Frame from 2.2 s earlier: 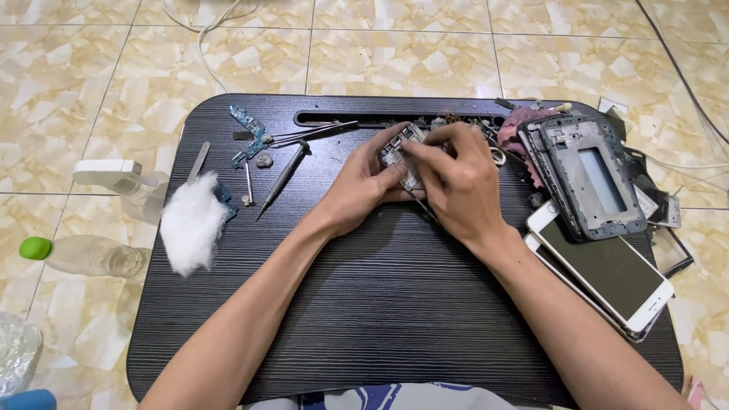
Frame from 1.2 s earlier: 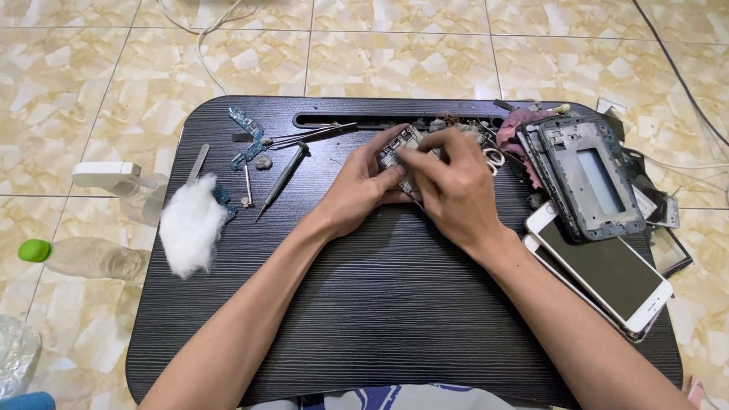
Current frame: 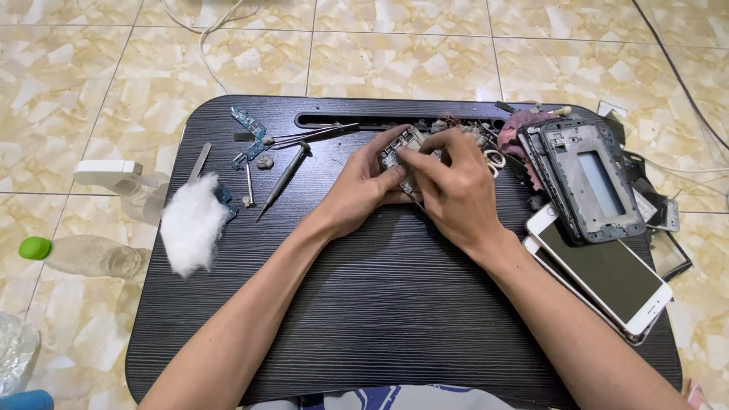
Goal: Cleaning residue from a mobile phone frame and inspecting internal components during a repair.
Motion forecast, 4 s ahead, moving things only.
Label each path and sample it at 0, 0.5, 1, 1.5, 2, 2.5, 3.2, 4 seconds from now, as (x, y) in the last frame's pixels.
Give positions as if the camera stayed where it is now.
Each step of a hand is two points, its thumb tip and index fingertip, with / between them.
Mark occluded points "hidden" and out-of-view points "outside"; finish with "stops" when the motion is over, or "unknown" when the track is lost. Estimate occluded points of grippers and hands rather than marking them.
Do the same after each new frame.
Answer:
silver phone mid-frame: (406, 169) (408, 171) (413, 169) (410, 169) (405, 164) (411, 175) (391, 188) (388, 189)
left hand: (407, 167)/(408, 123) (407, 166)/(409, 119) (406, 169)/(410, 124) (411, 180)/(408, 125) (412, 177)/(402, 115) (400, 149)/(392, 120) (396, 161)/(405, 126) (392, 160)/(406, 127)
right hand: (418, 160)/(399, 153) (423, 153)/(403, 148) (430, 149)/(416, 137) (421, 155)/(406, 145) (421, 158)/(409, 149) (438, 148)/(428, 140) (425, 164)/(415, 151) (416, 168)/(409, 166)

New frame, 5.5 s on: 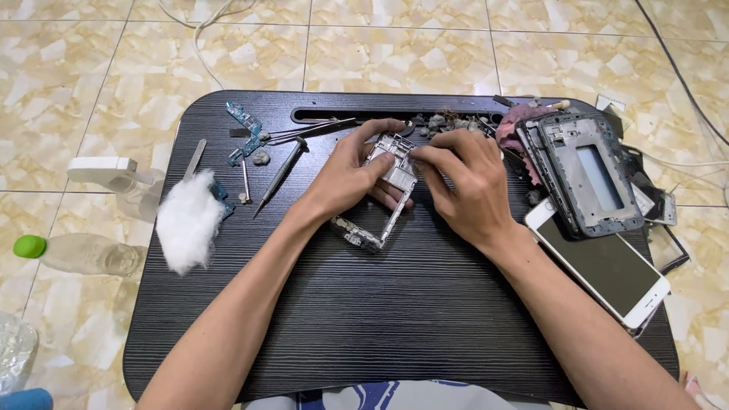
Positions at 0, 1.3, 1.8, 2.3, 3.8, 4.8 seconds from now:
small dirty cotton wad: (411, 157) (411, 157) (407, 162) (409, 159) (400, 171) (405, 161)
right hand: (420, 155)/(414, 155) (422, 153)/(415, 155) (413, 160)/(411, 163) (417, 157)/(410, 158) (410, 170)/(402, 171) (415, 158)/(408, 159)

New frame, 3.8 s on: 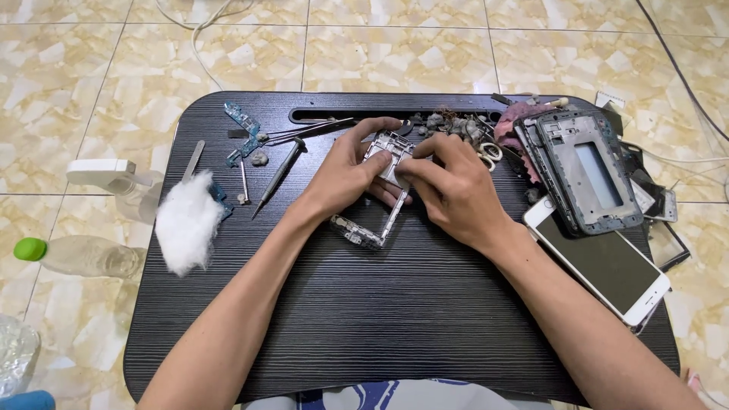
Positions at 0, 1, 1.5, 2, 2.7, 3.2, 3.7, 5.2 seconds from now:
silver phone mid-frame: (382, 183) (383, 181) (382, 182) (383, 182) (392, 172) (390, 174) (384, 173) (378, 181)
small dirty cotton wad: (399, 171) (403, 161) (400, 165) (400, 165) (419, 148) (417, 148) (419, 144) (408, 158)
left hand: (389, 153)/(401, 119) (387, 153)/(401, 121) (386, 153)/(398, 121) (386, 154)/(397, 123) (387, 140)/(377, 108) (384, 142)/(378, 111) (382, 145)/(382, 113) (381, 149)/(389, 119)
right hand: (409, 169)/(400, 171) (413, 157)/(406, 159) (411, 163)/(403, 168) (411, 164)/(402, 168) (429, 146)/(419, 143) (428, 148)/(416, 147) (432, 144)/(418, 143) (422, 157)/(409, 160)

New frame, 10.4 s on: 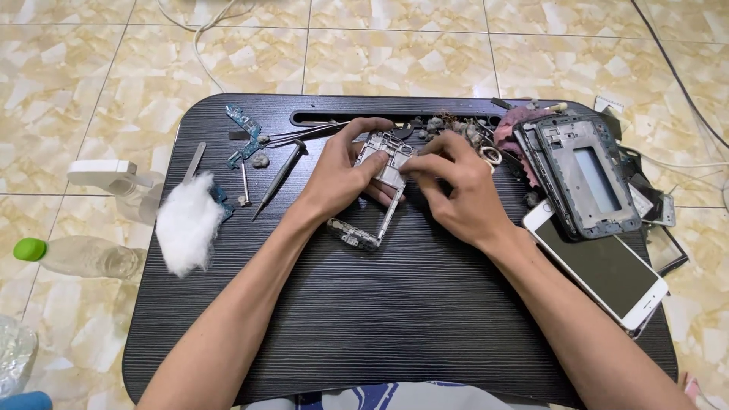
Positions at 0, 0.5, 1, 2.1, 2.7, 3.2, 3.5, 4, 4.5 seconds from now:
small dirty cotton wad: (402, 171) (403, 171) (417, 157) (417, 153) (410, 166) (412, 163) (405, 163) (410, 160) (401, 168)
right hand: (416, 168)/(404, 170) (418, 169)/(406, 171) (429, 152)/(415, 156) (428, 151)/(414, 154) (421, 164)/(411, 167) (423, 161)/(411, 162) (420, 160)/(406, 161) (423, 161)/(411, 160) (416, 170)/(402, 170)

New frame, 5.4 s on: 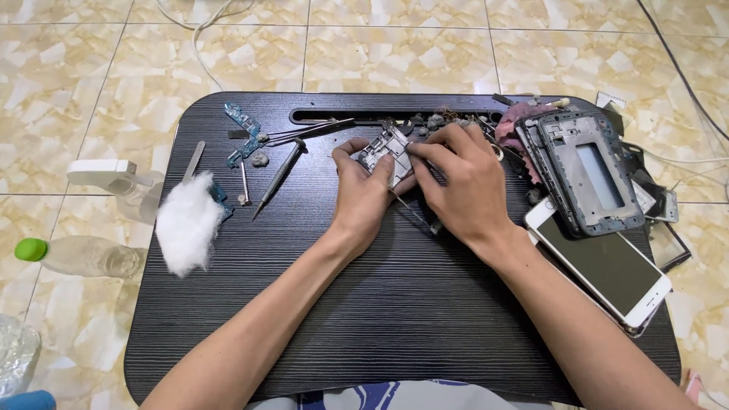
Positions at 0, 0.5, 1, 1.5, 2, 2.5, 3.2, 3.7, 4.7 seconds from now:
right hand: (417, 157)/(412, 151) (408, 167)/(403, 161) (407, 164)/(404, 160) (404, 168)/(403, 164) (405, 170)/(402, 165) (407, 166)/(406, 161) (407, 164)/(402, 160) (412, 160)/(408, 158) (419, 154)/(412, 150)

